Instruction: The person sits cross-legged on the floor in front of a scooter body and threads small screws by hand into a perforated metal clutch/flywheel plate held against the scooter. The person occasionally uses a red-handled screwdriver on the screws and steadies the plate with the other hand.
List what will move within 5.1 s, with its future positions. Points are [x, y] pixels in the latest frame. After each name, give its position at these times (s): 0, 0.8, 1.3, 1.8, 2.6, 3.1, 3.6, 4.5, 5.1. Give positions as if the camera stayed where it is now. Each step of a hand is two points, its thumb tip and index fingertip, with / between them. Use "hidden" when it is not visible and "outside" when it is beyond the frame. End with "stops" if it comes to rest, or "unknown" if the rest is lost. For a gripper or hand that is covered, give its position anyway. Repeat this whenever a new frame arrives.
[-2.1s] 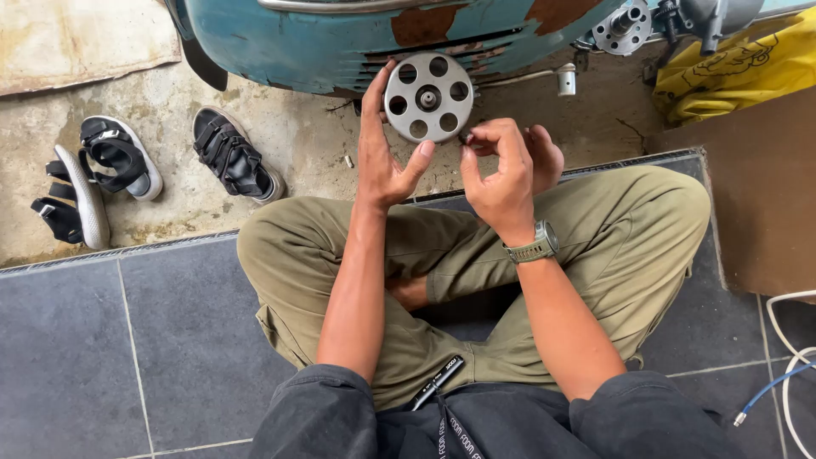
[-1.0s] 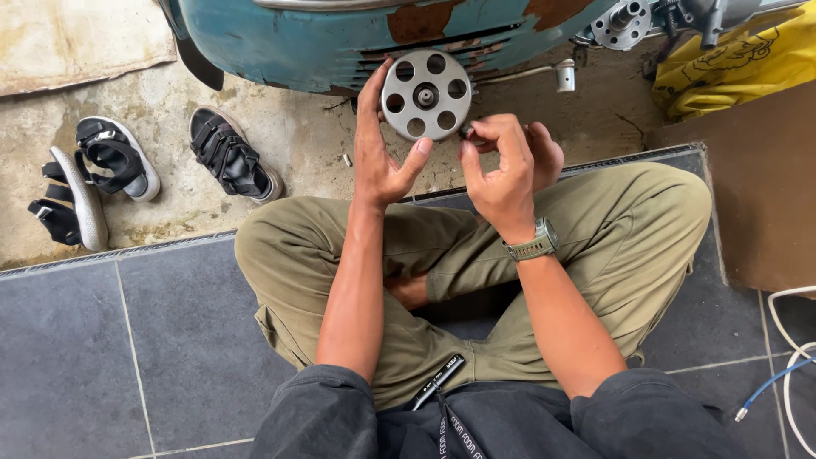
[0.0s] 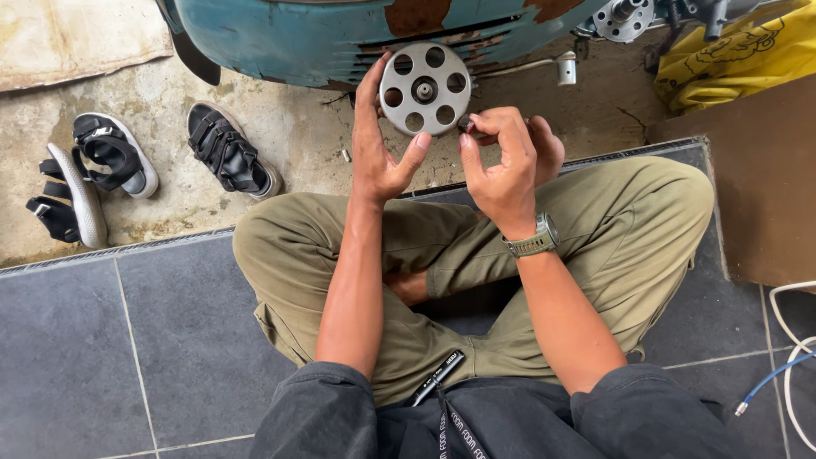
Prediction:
thin red-handled tool with dark tip: [468, 125] [469, 126] [468, 125] [468, 124] [472, 128] [472, 135] [467, 136] [465, 139] [461, 143]
right hand: [466, 139]/[471, 120] [467, 141]/[469, 124] [466, 139]/[469, 121] [466, 138]/[471, 121] [471, 141]/[475, 125] [469, 149]/[481, 129] [466, 153]/[475, 133] [463, 152]/[472, 137] [461, 153]/[466, 142]

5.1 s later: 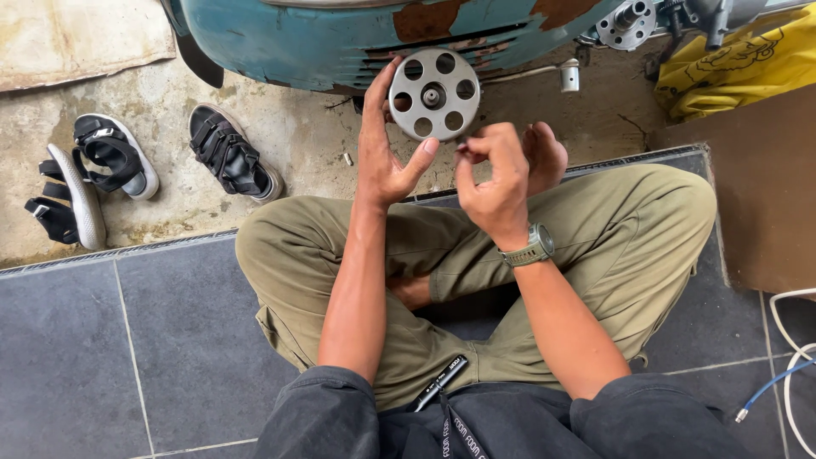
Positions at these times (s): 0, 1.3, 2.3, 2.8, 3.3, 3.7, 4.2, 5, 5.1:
thin red-handled tool with dark tip: [464, 147] [505, 136] [515, 122] [516, 124] [507, 134] [493, 142] [454, 152] [473, 142] [458, 152]

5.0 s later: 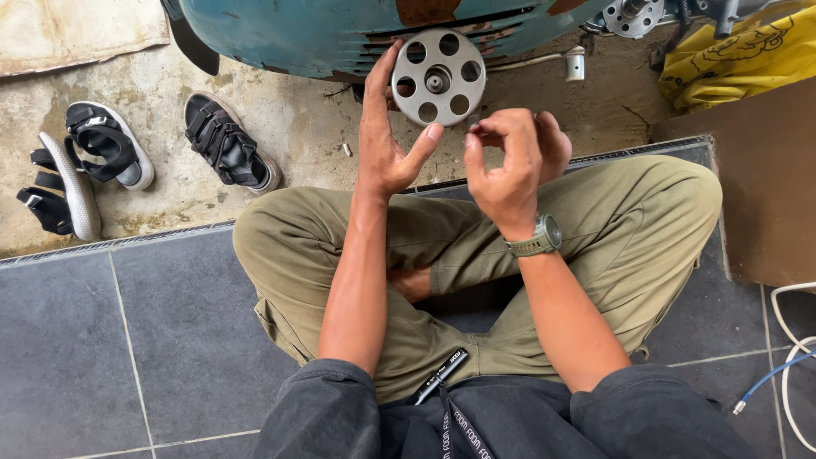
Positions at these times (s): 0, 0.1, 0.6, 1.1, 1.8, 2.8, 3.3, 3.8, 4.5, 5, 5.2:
thin red-handled tool with dark tip: [474, 129] [459, 139] [458, 137] [453, 139] [468, 131] [466, 129] [456, 140] [455, 139] [466, 133] [464, 133] [455, 140]
right hand: [471, 136]/[481, 123] [455, 148]/[462, 132] [457, 146]/[467, 133] [448, 150]/[456, 135] [471, 136]/[483, 122] [467, 138]/[475, 123] [457, 149]/[462, 134] [452, 150]/[461, 134] [464, 145]/[474, 128] [462, 146]/[471, 130] [462, 148]/[467, 129]

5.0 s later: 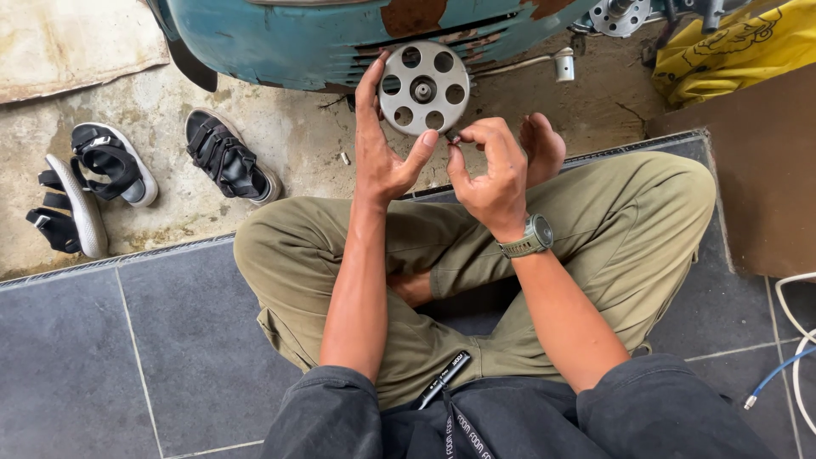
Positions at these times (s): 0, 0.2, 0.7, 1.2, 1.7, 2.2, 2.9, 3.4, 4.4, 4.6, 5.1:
left hand: [435, 134]/[382, 62] [430, 133]/[376, 60] [439, 136]/[369, 64] [456, 141]/[378, 59] [451, 137]/[374, 58] [450, 133]/[378, 59] stops
right hand: [454, 152]/[462, 136] [454, 154]/[457, 135] [463, 142]/[469, 124] [451, 139]/[460, 129] [455, 135]/[461, 126] [453, 138]/[461, 128] [452, 140]/[462, 130] [456, 141]/[462, 125] [451, 148]/[458, 132] [451, 148]/[459, 131] [448, 142]/[458, 134]

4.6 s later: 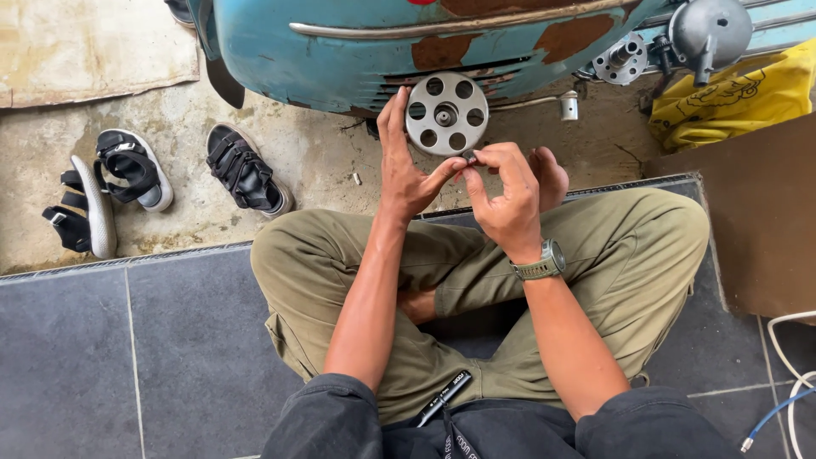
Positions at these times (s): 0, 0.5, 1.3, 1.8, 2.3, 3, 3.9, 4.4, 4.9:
thin red-handled tool with dark tip: [464, 163] [465, 169] [470, 166] [471, 165] [472, 166] [478, 164] [493, 180] [475, 165] [474, 178]
right hand: [467, 174]/[476, 159] [464, 169]/[475, 162] [467, 167]/[476, 161] [466, 165]/[475, 159] [466, 166]/[476, 160] [475, 167]/[482, 162] [513, 154]/[526, 139] [478, 178]/[483, 165] [481, 168]/[488, 157]

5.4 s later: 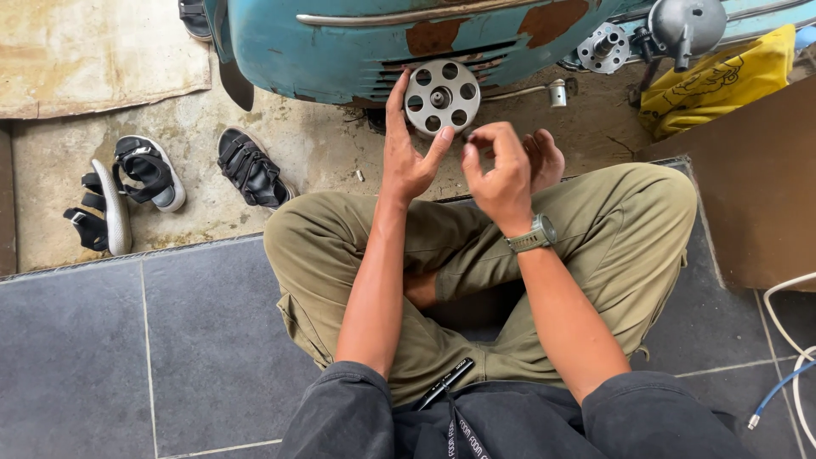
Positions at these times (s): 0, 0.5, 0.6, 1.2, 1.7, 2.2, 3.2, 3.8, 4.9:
right hand: [470, 148]/[473, 137] [468, 149]/[472, 135] [479, 141]/[485, 130] [473, 145]/[478, 131] [470, 147]/[475, 132] [470, 146]/[474, 132] [469, 149]/[473, 135] [459, 150]/[463, 141] [500, 131]/[506, 119]

